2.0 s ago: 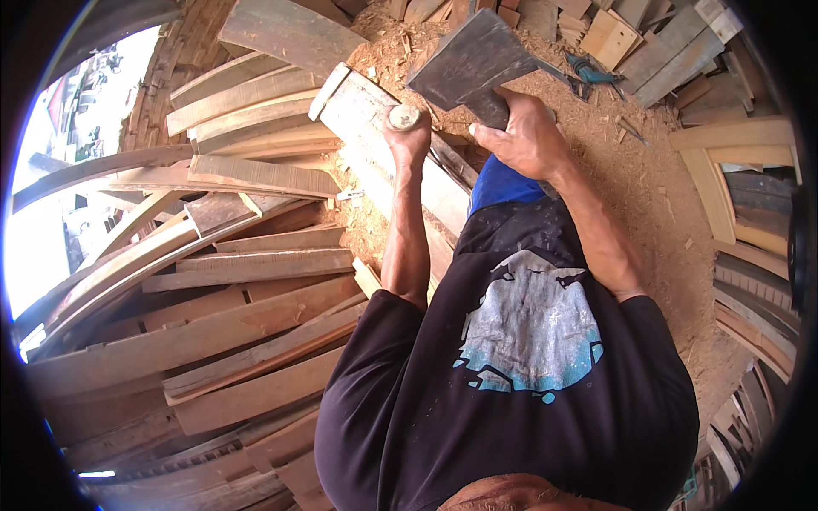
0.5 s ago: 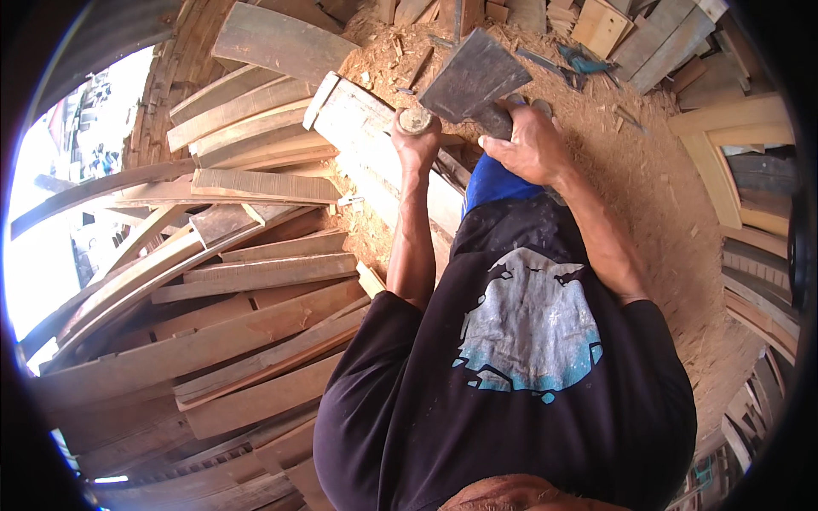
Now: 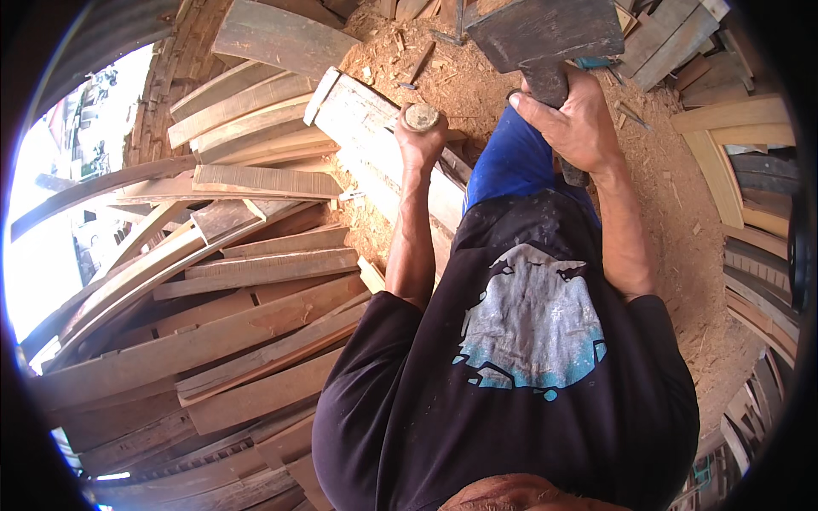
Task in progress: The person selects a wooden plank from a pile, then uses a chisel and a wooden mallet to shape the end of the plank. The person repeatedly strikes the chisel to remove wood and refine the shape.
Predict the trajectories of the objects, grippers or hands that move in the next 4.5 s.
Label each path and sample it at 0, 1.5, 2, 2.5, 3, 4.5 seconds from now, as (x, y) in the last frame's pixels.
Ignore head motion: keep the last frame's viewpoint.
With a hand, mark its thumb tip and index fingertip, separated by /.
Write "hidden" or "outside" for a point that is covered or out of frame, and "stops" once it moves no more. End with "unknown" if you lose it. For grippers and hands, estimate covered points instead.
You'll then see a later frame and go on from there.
broad-bladed hatchet used as a mallet: (544, 51) (512, 61) (473, 84) (439, 125) (468, 151) (441, 75)
wooden-handled chisel: (421, 119) (431, 125) (423, 126) (402, 123) (384, 120) (353, 92)
left hand: (442, 113)/(429, 107) (454, 118)/(441, 111) (449, 120)/(437, 112) (456, 141)/(448, 126) (408, 106)/(390, 106) (376, 80)/(349, 79)
right hand: (520, 98)/(520, 70) (502, 113)/(504, 91) (489, 132)/(494, 114) (483, 156)/(492, 150) (467, 183)/(467, 166) (434, 134)/(440, 115)

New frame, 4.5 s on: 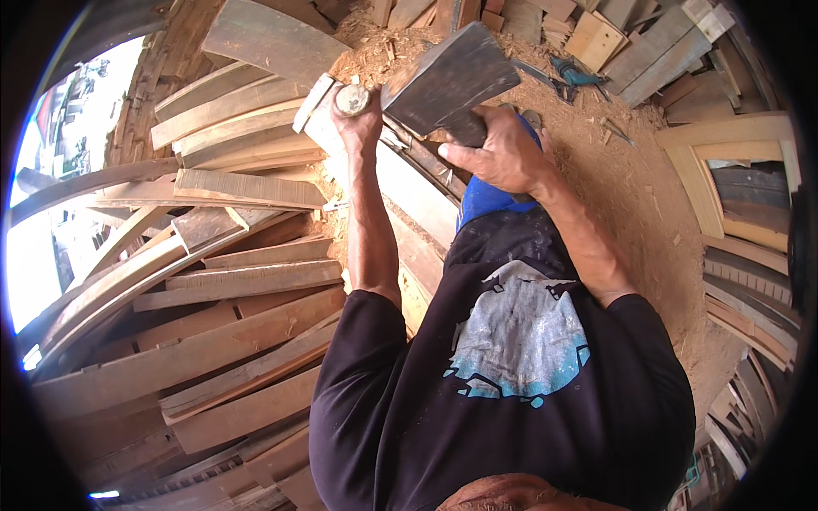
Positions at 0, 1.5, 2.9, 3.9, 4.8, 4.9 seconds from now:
broad-bladed hatchet used as a mallet: (455, 92) (540, 104) (578, 159) (633, 205) (636, 188) (636, 189)
wooden-handled chisel: (351, 101) (518, 180) (573, 195) hidden hidden hidden
long pale wooden plank: (419, 198) (419, 198) (386, 213) hidden hidden hidden
left hand: (377, 90)/(348, 87) (539, 176)/(535, 148) (426, 202)/(386, 190) unknown
right hand: (445, 152)/(450, 133) (495, 127)/(493, 113) (570, 185)/(570, 183) (615, 207)/(612, 209) (621, 205)/(619, 201) (620, 206)/(617, 201)

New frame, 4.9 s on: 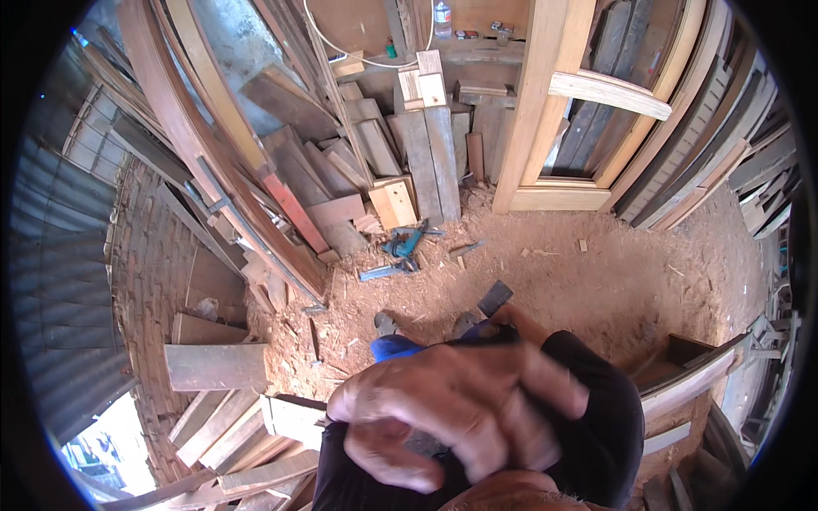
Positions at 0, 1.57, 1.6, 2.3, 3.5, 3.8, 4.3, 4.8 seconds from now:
broad-bladed hatchet used as a mallet: (496, 301) (457, 223) (454, 228) (497, 300) (639, 290) (645, 309) (641, 344) (608, 409)
wooden-handled chisel: hidden hidden hidden (527, 302) (639, 318) (636, 338) (641, 374) (633, 428)
long pale wooden plank: (684, 386) (452, 459) (461, 460) (528, 460) (547, 440) (551, 445) (551, 462) (571, 458)
left hand: (419, 505)/(520, 473) (478, 436)/(482, 453) (492, 442)/(500, 459) (526, 454)/(523, 472) (568, 420)/(564, 432) (572, 426)/(563, 444) (573, 442)/(549, 450) (639, 429)/(642, 431)
right hand: (493, 329)/(492, 323) (476, 238)/(477, 235) (475, 239)/(476, 235) (515, 307)/(516, 301) (638, 309)/(635, 306) (637, 324)/(636, 323) (636, 365)/(636, 363) (613, 425)/(604, 417)

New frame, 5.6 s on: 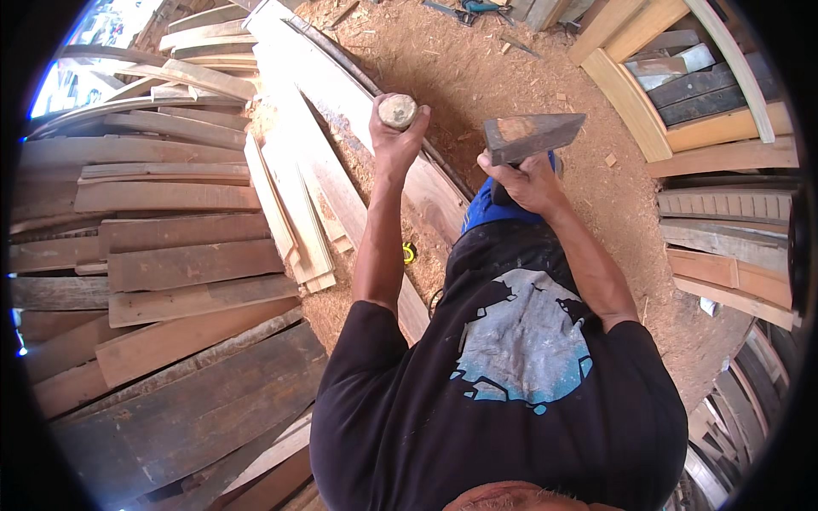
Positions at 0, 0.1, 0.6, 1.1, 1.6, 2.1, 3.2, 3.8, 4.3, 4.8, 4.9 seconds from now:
broad-bladed hatchet used as a mallet: (527, 143) (528, 144) (515, 131) (519, 81) (467, 54) (534, 36) (477, 63) (545, 28) (484, 64) (505, 57) (516, 50)
wooden-handled chisel: (397, 112) (401, 106) (398, 86) (409, 90) (423, 91) (425, 78) (453, 93) (445, 68) (462, 91) (425, 71) (425, 66)
left hand: (425, 107)/(405, 102) (427, 103)/(410, 97) (423, 82)/(408, 82) (434, 88)/(421, 87) (447, 87)/(437, 80) (448, 77)/(436, 75) (472, 85)/(468, 76) (467, 70)/(457, 68) (481, 89)/(477, 80) (449, 66)/(436, 64) (448, 61)/(436, 61)
right hand: (481, 163)/(483, 153) (483, 163)/(484, 152) (474, 153)/(477, 141) (471, 103)/(479, 96) (464, 88)/(469, 75) (502, 56)/(500, 44) (491, 87)/(498, 80) (524, 46)/(523, 38) (500, 86)/(508, 83) (504, 84)/(508, 75) (510, 75)/(513, 66)

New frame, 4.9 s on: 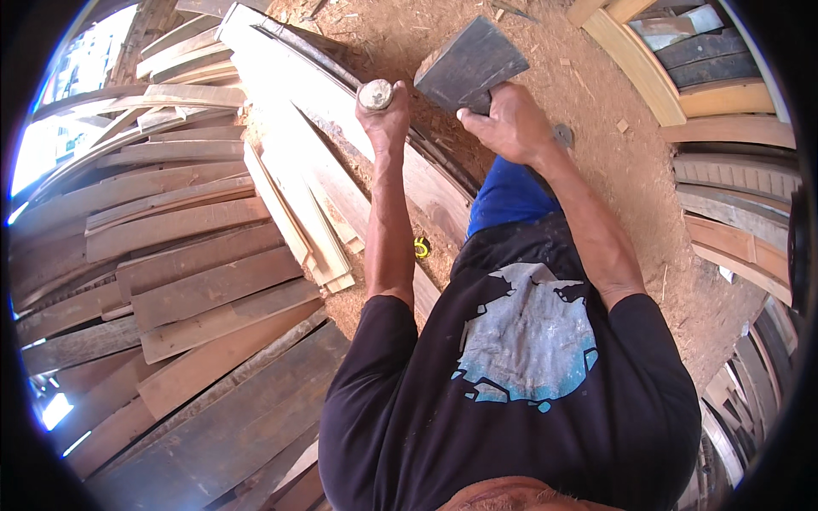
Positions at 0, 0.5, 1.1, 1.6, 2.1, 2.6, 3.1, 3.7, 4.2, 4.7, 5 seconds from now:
broad-bladed hatchet used as a mallet: (472, 73) (484, 46) (478, 53) (508, 36) (450, 75) (472, 77) (517, 41) (452, 71) (479, 43) (449, 91) (455, 60)
wooden-handled chisel: (376, 96) (398, 95) (401, 99) (416, 101) (423, 112) (395, 103) (414, 100) (428, 104) (402, 102) (437, 126) (406, 105)
left hand: (401, 85)/(387, 87) (424, 93)/(411, 89) (427, 95)/(415, 94) (440, 103)/(428, 98) (446, 111)/(440, 99) (420, 96)/(411, 94) (438, 99)/(427, 99) (451, 105)/(445, 96) (428, 98)/(416, 99) (453, 119)/(450, 108) (430, 100)/(421, 96)
right hand: (464, 112)/(470, 92) (465, 85)/(467, 68) (467, 95)/(476, 78) (482, 74)/(485, 52) (456, 113)/(465, 103) (473, 126)/(487, 111) (493, 79)/(500, 54) (462, 107)/(471, 96) (464, 84)/(479, 68) (467, 125)/(478, 113) (452, 103)/(463, 89)

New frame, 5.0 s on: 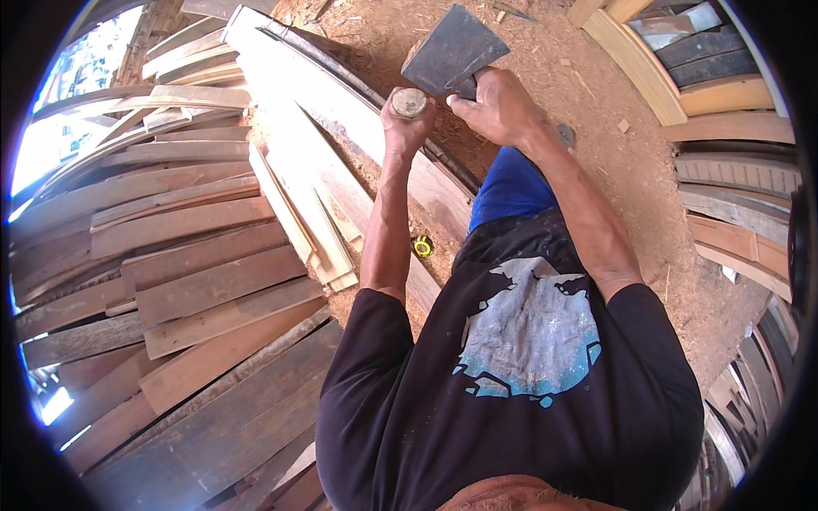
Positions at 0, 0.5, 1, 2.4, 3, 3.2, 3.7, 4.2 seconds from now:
broad-bladed hatchet used as a mallet: (455, 59) (484, 86) (573, 94) (608, 130) (607, 118) (611, 119) (605, 113) hidden
wooden-handled chisel: (409, 103) (391, 115) (556, 181) (613, 170) (611, 148) (617, 147) (614, 139) hidden
long pale wooden plank: (440, 197) (440, 197) (440, 197) (422, 182) (414, 170) (408, 162) (415, 172) (463, 221)
left hand: (432, 98)/(423, 96) (420, 99)/(405, 98) (530, 182)/(541, 146) (464, 187)/(410, 193) (463, 182)/(406, 181) (441, 159)/(383, 159) (445, 165)/(413, 156) (506, 221)/(470, 218)
right hand: (452, 101)/(463, 87) (471, 126)/(469, 99) (546, 130)/(544, 117) (606, 155)/(608, 148) (603, 139)/(607, 141) stops

